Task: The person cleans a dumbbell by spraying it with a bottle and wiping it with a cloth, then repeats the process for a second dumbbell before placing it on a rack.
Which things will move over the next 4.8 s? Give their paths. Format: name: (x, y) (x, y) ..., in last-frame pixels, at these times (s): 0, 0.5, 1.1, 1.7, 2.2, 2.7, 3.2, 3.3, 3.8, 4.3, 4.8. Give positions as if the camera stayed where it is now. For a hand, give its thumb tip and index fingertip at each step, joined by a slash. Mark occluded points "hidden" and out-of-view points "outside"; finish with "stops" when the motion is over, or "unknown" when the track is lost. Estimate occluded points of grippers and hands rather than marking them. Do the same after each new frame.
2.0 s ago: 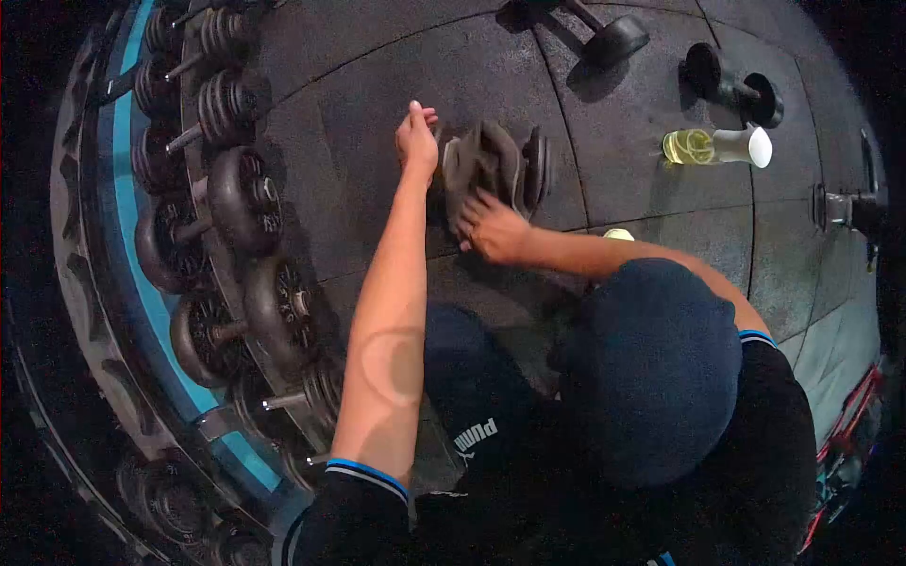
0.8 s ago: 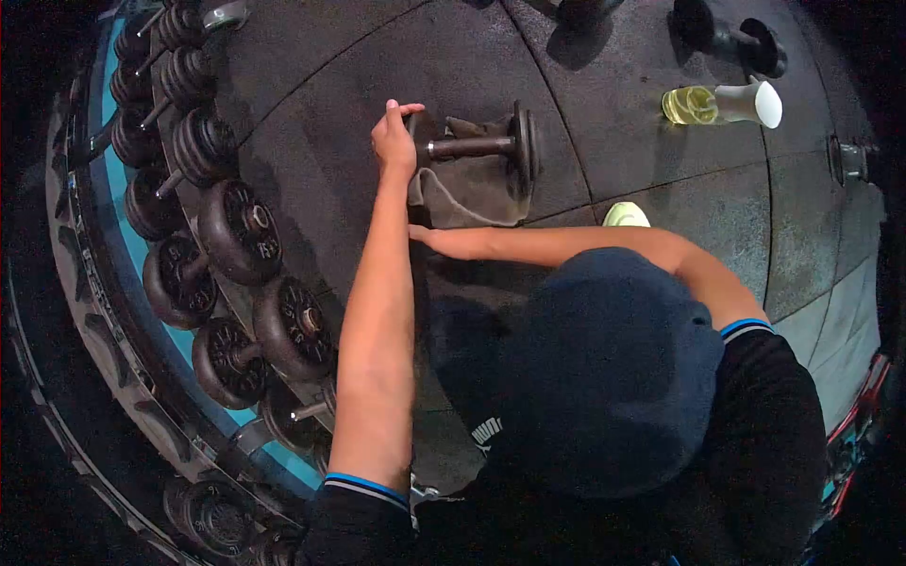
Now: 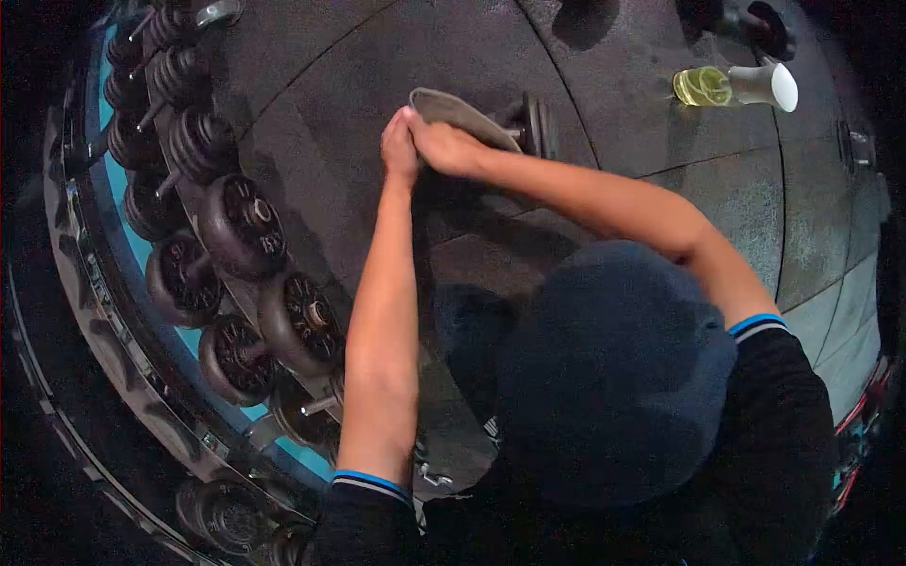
black plate dumbbell: (510, 133) (477, 122) (482, 78) (488, 102) (481, 107) (476, 107) stops
olive-brown cleaning cloth: (464, 122) (495, 212) (658, 133) (594, 151) (657, 212) (657, 212) (657, 212) (657, 212) (657, 212) (657, 212) (645, 220)
spray bottle with white top and yellow liquid: (732, 86) (732, 86) (732, 86) (732, 86) (732, 86) (704, 92) (579, 159) (577, 156) (660, 108) (732, 71) (725, 75)
left hand: (404, 111)/(417, 99) (382, 77)/(411, 84) (478, 94)/(451, 80) (481, 118)/(457, 115) (445, 128)/(427, 113) (432, 126)/(418, 111) (418, 120)/(409, 108) stops
right hand: (405, 110)/(421, 144) (493, 247)/(515, 249) (652, 176)/(636, 151) (570, 210)/(560, 176) (711, 107)/(747, 97) (678, 78)/(682, 48) (530, 143)/(528, 114) (531, 135)/(530, 108) (632, 70)/(636, 44) (721, 49)/(739, 40) (680, 115)/(696, 123)

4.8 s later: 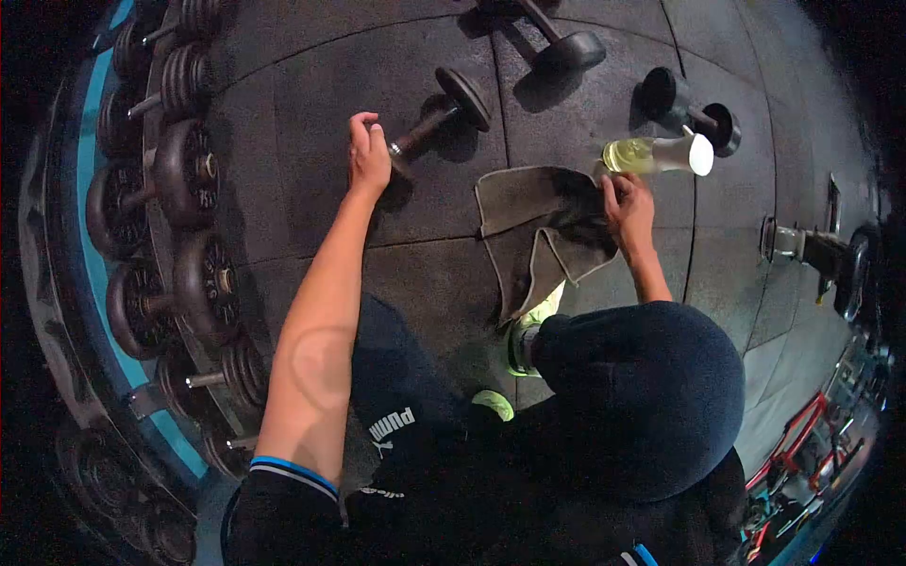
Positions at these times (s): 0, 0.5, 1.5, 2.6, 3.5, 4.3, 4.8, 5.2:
black plate dumbbell: (423, 130) (417, 133) (408, 124) (411, 122) (412, 133) (414, 134) (413, 123) (397, 132)
olive-brown cleaning cloth: (546, 233) (594, 293) (430, 134) (404, 126) (422, 135) (429, 135) (424, 158) (426, 152)
left hand: (374, 125)/(372, 115) (374, 126)/(369, 116) (370, 125)/(370, 116) (366, 120)/(366, 109) (377, 137)/(375, 123) (385, 146)/(382, 127) (372, 129)/(370, 115) (377, 142)/(376, 131)
right hand: (600, 178)/(614, 188) (732, 171)/(710, 163) (422, 138)/(416, 134) (422, 138)/(415, 117) (397, 147)/(400, 142) (408, 153)/(409, 146) (401, 152)/(406, 146) (435, 130)/(433, 123)

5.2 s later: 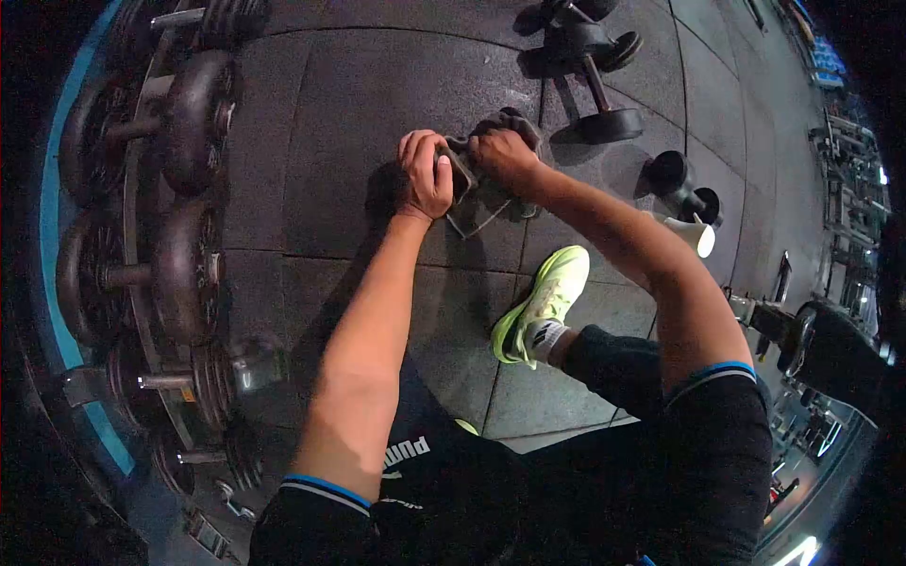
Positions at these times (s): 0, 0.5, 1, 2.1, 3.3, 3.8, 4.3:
black plate dumbbell: (470, 153) (476, 154) (484, 156) (502, 156) (508, 139) (500, 151) (505, 161)
olive-brown cleaning cloth: (488, 181) (488, 160) (489, 176) (640, 322) (629, 313) stops
spray bottle with white top and yellow liquid: (685, 233) (685, 233) (685, 233) (685, 233) (720, 245) (711, 236) (710, 237)
left hand: (447, 156)/(445, 144) (444, 155)/(443, 142) (448, 161)/(445, 138) (467, 150)/(452, 139) (475, 154)/(464, 133) (505, 152)/(490, 141) (499, 167)/(486, 154)
right hand: (482, 158)/(480, 150) (496, 168)/(491, 153) (457, 181)/(455, 174) (645, 334)/(643, 321) (674, 213)/(691, 205) stops

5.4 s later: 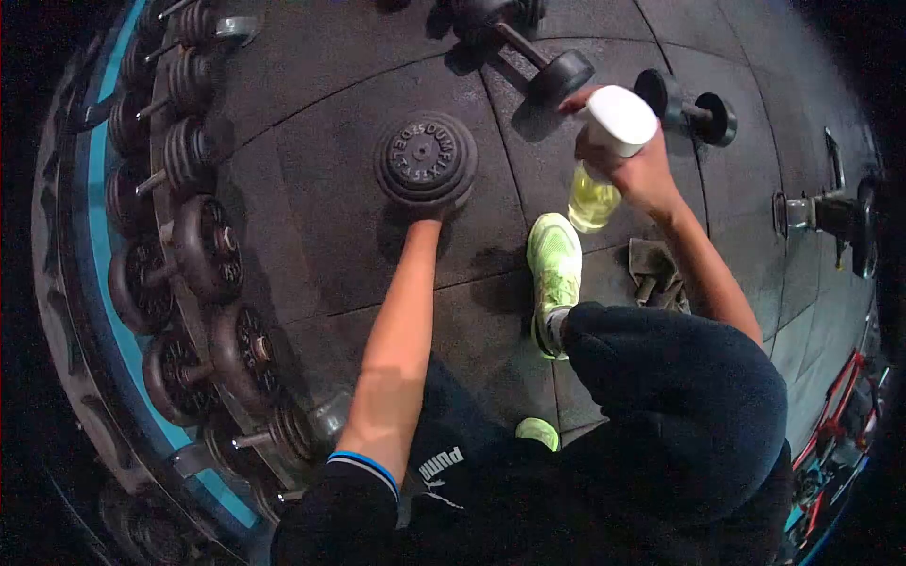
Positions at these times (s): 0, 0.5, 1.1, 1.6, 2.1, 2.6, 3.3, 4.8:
olive-brown cleaning cloth: (657, 275) (657, 275) (657, 275) (657, 275) (657, 275) (657, 275) (510, 190) (406, 153)
spray bottle with white top and yellow liquid: (606, 158) (545, 194) (521, 198) (557, 165) (649, 134) stops
left hand: (456, 176)/(437, 152) (455, 171)/(433, 147) (455, 304)/(444, 286) (437, 299)/(428, 283) (433, 298)/(419, 277) (433, 297)/(413, 273) (531, 235)/(509, 204) (415, 164)/(378, 144)
right hand: (584, 151)/(571, 112) (511, 195)/(506, 167) (494, 194)/(483, 162) (530, 155)/(522, 107) (645, 109)/(663, 90) (644, 213)/(660, 191) (531, 194)/(523, 182) (418, 207)/(411, 130)

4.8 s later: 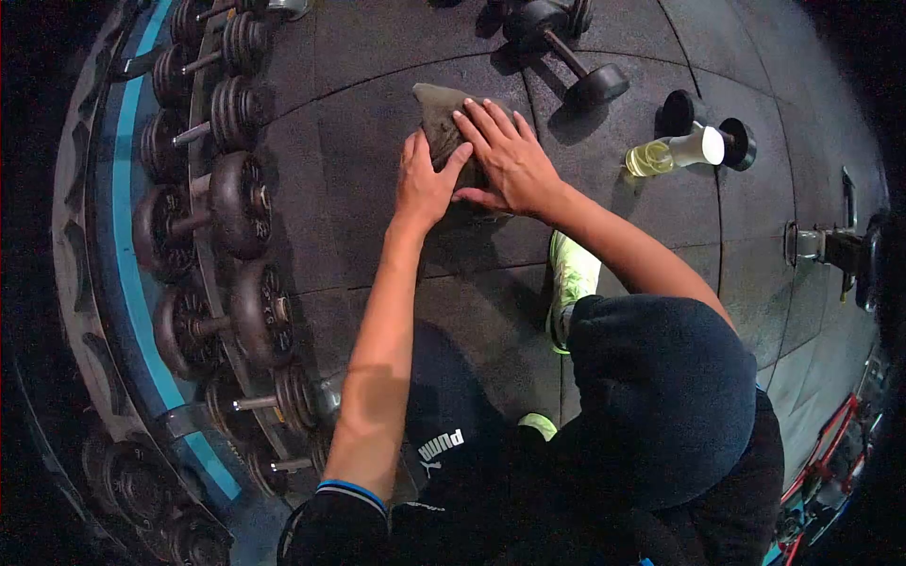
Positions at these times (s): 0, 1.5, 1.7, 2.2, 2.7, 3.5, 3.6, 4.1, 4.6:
black plate dumbbell: (462, 158) (472, 152) (466, 147) (462, 155) (444, 185) (455, 163) (456, 165) hidden hidden
olive-brown cleaning cloth: (456, 134) (483, 164) (482, 164) (472, 122) (463, 147) (473, 155) (478, 158) (463, 157) (435, 155)
left hand: (462, 146)/(427, 125) (455, 103)/(450, 106) (456, 99)/(452, 110) (433, 119)/(436, 125) (454, 216)/(441, 202) (421, 131)/(435, 125) (425, 126)/(435, 125) (443, 141)/(444, 125) (446, 148)/(434, 119)
right hand: (460, 186)/(463, 115) (464, 118)/(487, 112) (464, 103)/(484, 108) (456, 174)/(451, 142) (492, 211)/(474, 196) (494, 151)/(505, 160) (498, 155)/(521, 169) (463, 142)/(468, 112) (453, 147)/(449, 103)

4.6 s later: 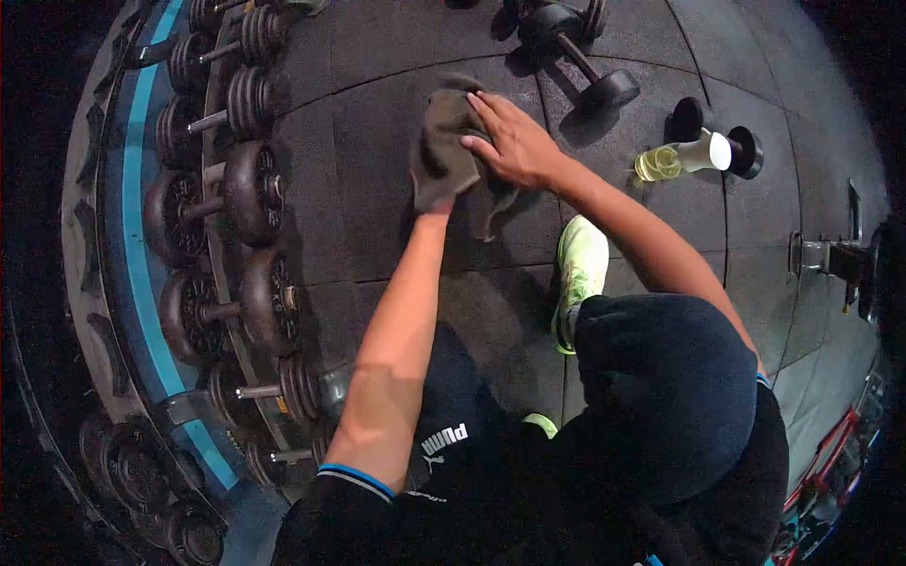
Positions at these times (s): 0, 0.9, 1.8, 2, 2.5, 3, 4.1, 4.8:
olive-brown cleaning cloth: (453, 149) (448, 135) (487, 175) (464, 148) (472, 163) (491, 185) (474, 155) (482, 159)
left hand: (461, 145)/(450, 116) (469, 137)/(459, 108) (463, 137)/(456, 117) (457, 132)/(456, 115) (462, 128)/(459, 116) (478, 141)/(471, 126) (486, 151)/(477, 122) (459, 141)/(468, 124)
right hand: (469, 143)/(466, 101) (453, 170)/(468, 108) (460, 108)/(463, 108) (498, 145)/(495, 119) (449, 146)/(457, 115) (449, 132)/(466, 102) (494, 177)/(517, 110) (493, 149)/(503, 100)

